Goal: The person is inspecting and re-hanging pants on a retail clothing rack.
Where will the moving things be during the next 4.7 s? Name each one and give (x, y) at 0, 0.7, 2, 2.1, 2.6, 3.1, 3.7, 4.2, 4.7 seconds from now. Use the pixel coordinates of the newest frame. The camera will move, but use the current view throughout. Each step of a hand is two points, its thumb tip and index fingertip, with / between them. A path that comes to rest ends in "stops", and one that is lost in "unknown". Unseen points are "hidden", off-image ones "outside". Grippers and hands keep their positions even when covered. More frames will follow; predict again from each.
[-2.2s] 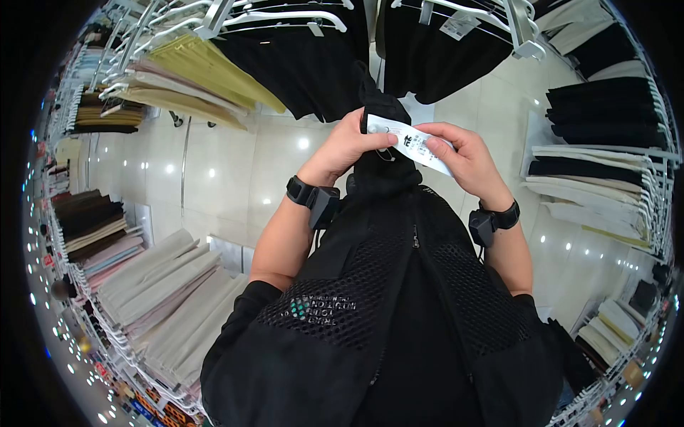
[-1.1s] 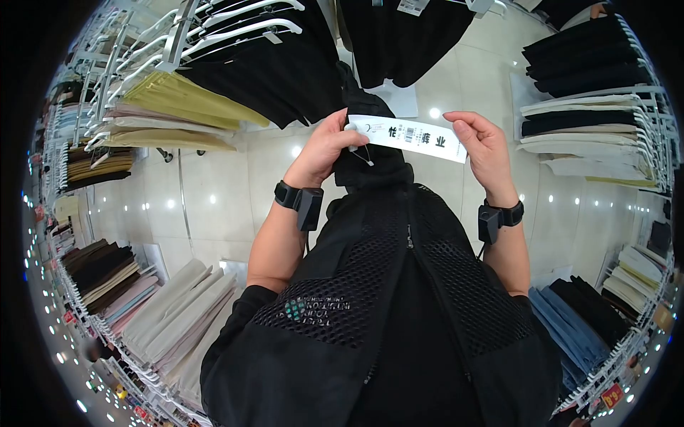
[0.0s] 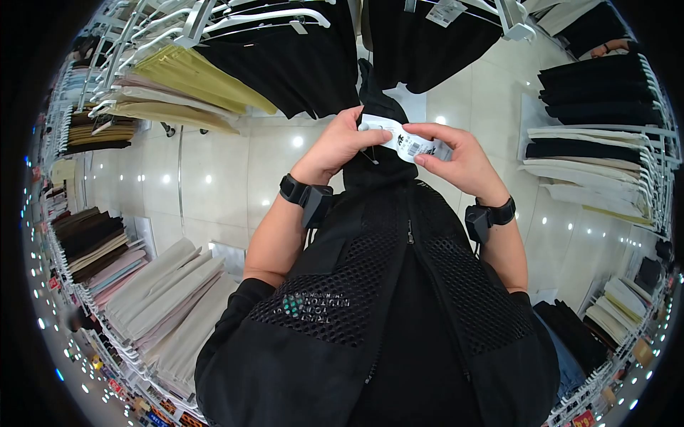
right hand: (418, 158)/(403, 127) (413, 137)/(404, 117) (406, 133)/(401, 124) stops

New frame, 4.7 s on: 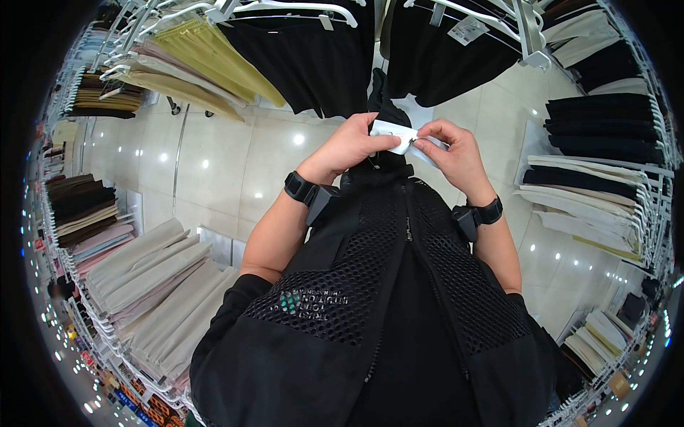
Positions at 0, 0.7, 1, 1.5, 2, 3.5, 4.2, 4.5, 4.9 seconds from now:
black shorts with a white tag: (391, 112) (391, 113) (391, 111) (387, 105) (384, 103) (429, 82) (495, 166) (509, 152) (497, 138)
right hand: (416, 138)/(417, 131) (418, 133)/(413, 127) (419, 130)/(412, 125) (416, 141)/(414, 119) (420, 138)/(415, 120) (447, 144)/(455, 102) (561, 165)/(544, 141) (571, 147)/(564, 131) (545, 128)/(538, 121)

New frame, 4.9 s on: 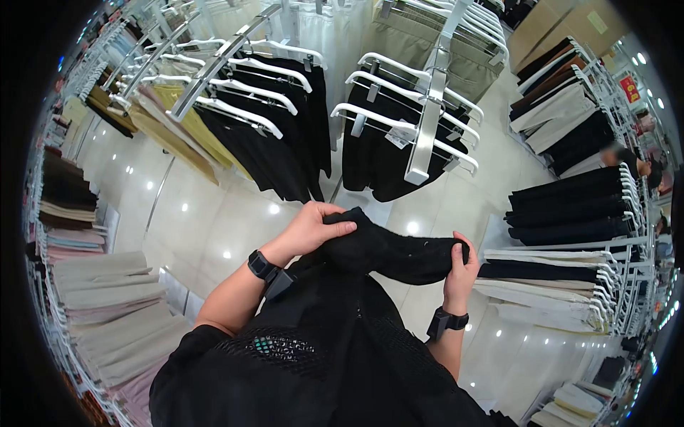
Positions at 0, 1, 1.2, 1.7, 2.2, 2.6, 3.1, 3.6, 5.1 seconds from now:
black shorts with a white tag: (393, 252) (341, 150) (338, 150) (346, 157) (354, 163) (359, 169) (366, 175) (367, 185) (249, 207)
white clip hanger: (406, 126) (406, 126) (406, 126) (402, 125) (403, 135) (410, 127) (416, 182) (416, 189) (268, 178)
left hand: (352, 217)/(353, 214) (331, 131)/(335, 134) (334, 132)/(335, 136) (347, 142)/(348, 142) (357, 143)/(359, 138) (362, 145)/(363, 144) (376, 160)/(376, 157) (385, 172)/(383, 171) (255, 186)/(259, 180)
right hand: (457, 237)/(453, 229) (399, 158)/(403, 154) (408, 137)/(413, 133) (418, 142)/(433, 125) (414, 146)/(422, 135) (438, 151)/(439, 140) (434, 199)/(438, 195) (431, 211)/(427, 213) (271, 184)/(277, 168)

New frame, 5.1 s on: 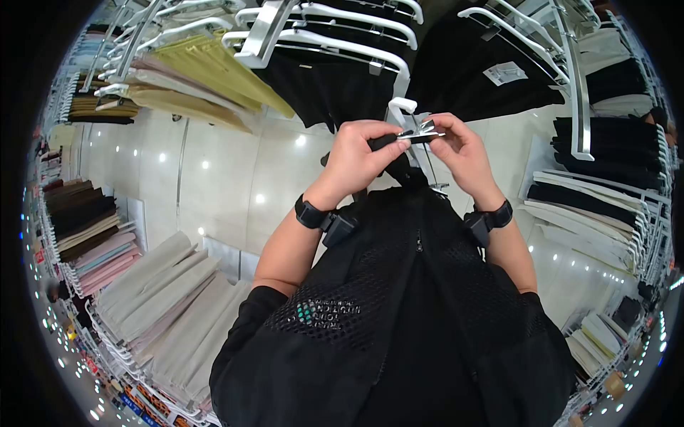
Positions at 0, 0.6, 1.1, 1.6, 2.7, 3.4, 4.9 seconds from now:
black shorts with a white tag: (398, 167) (411, 144) (455, 158) (466, 165) (459, 161) (453, 160) (407, 141)
white clip hanger: (415, 128) (467, 120) (468, 135) (466, 134) (458, 129) (463, 139) (434, 109)
left hand: (406, 141)/(402, 130) (393, 102)/(408, 111) (448, 118)/(454, 127) (465, 126)/(462, 129) (456, 120)/(453, 126) (454, 138)/(445, 129) (397, 94)/(391, 86)
right hand: (429, 138)/(424, 116) (485, 109)/(472, 97) (487, 127)/(474, 119) (487, 129)/(472, 123) (477, 124)/(459, 118) (479, 127)/(468, 115) (448, 151)/(445, 136)

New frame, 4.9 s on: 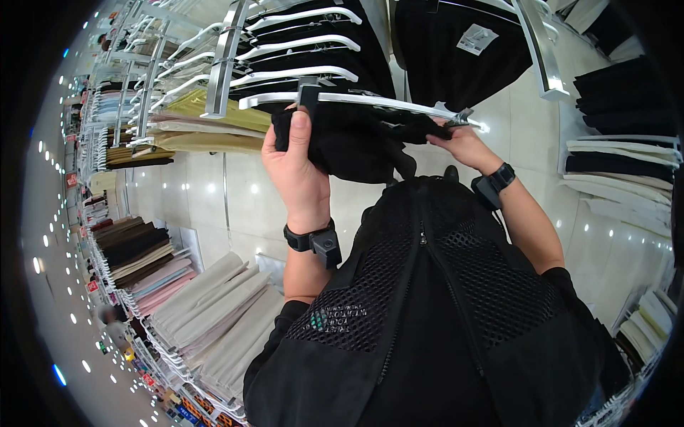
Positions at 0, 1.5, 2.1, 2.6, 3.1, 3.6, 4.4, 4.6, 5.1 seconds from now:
black shorts with a white tag: (361, 141) (379, 128) (389, 128) (402, 126) (419, 123) (432, 131) (447, 130) (446, 131) (432, 136)
white clip hanger: (385, 102) (357, 102) (379, 98) (386, 93) (397, 88) (404, 107) (411, 123) (413, 128) (400, 125)
left hand: (298, 113)/(299, 106) (298, 114)/(302, 107) (300, 125)/(305, 115) (297, 126)/(320, 127) (335, 120)/(337, 134) (417, 160)/(413, 133) (423, 150)/(419, 142) (419, 148)/(415, 142) (403, 140)/(395, 144)
right hand: (427, 138)/(425, 123) (461, 102)/(451, 98) (482, 98)/(473, 94) (464, 112)/(468, 113) (456, 118)/(463, 110) (449, 118)/(455, 107) (460, 108)/(466, 93) (461, 109)/(464, 86) (455, 113)/(455, 98)

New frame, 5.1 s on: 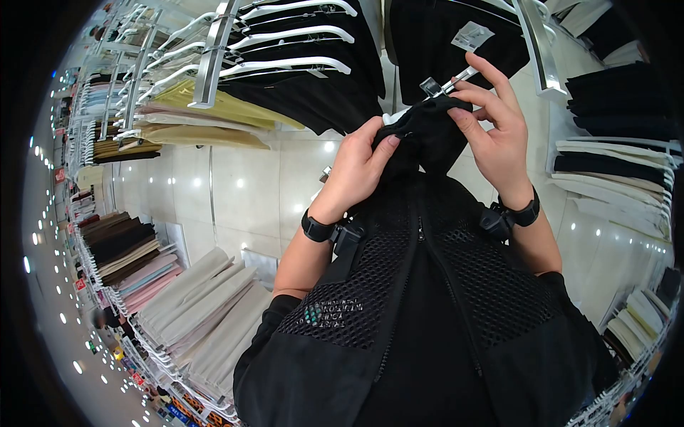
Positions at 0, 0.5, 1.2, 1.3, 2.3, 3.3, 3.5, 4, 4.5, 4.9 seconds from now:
black shorts with a white tag: (427, 130) (423, 128) (422, 131) (422, 129) (416, 120) (413, 124) (414, 126) (416, 133) (414, 135) (412, 129)
white clip hanger: (395, 117) (391, 118) (393, 112) (393, 110) (392, 101) (392, 104) (393, 106) (394, 111) (391, 113) (388, 108)
left hand: (397, 134)/(389, 137) (391, 135)/(387, 132) (395, 129)/(391, 123) (396, 127)/(393, 120) (395, 116)/(393, 111) (394, 119)/(392, 112) (395, 121)/(391, 116) (397, 127)/(392, 123) (395, 128)/(390, 124) (392, 124)/(388, 119)
right hand: (452, 107)/(453, 92) (445, 115)/(444, 96) (446, 125)/(430, 99) (447, 124)/(429, 94) (430, 110)/(424, 89) (426, 120)/(421, 97) (427, 123)/(423, 102) (432, 134)/(433, 116) (430, 131)/(418, 111) (428, 126)/(416, 106)

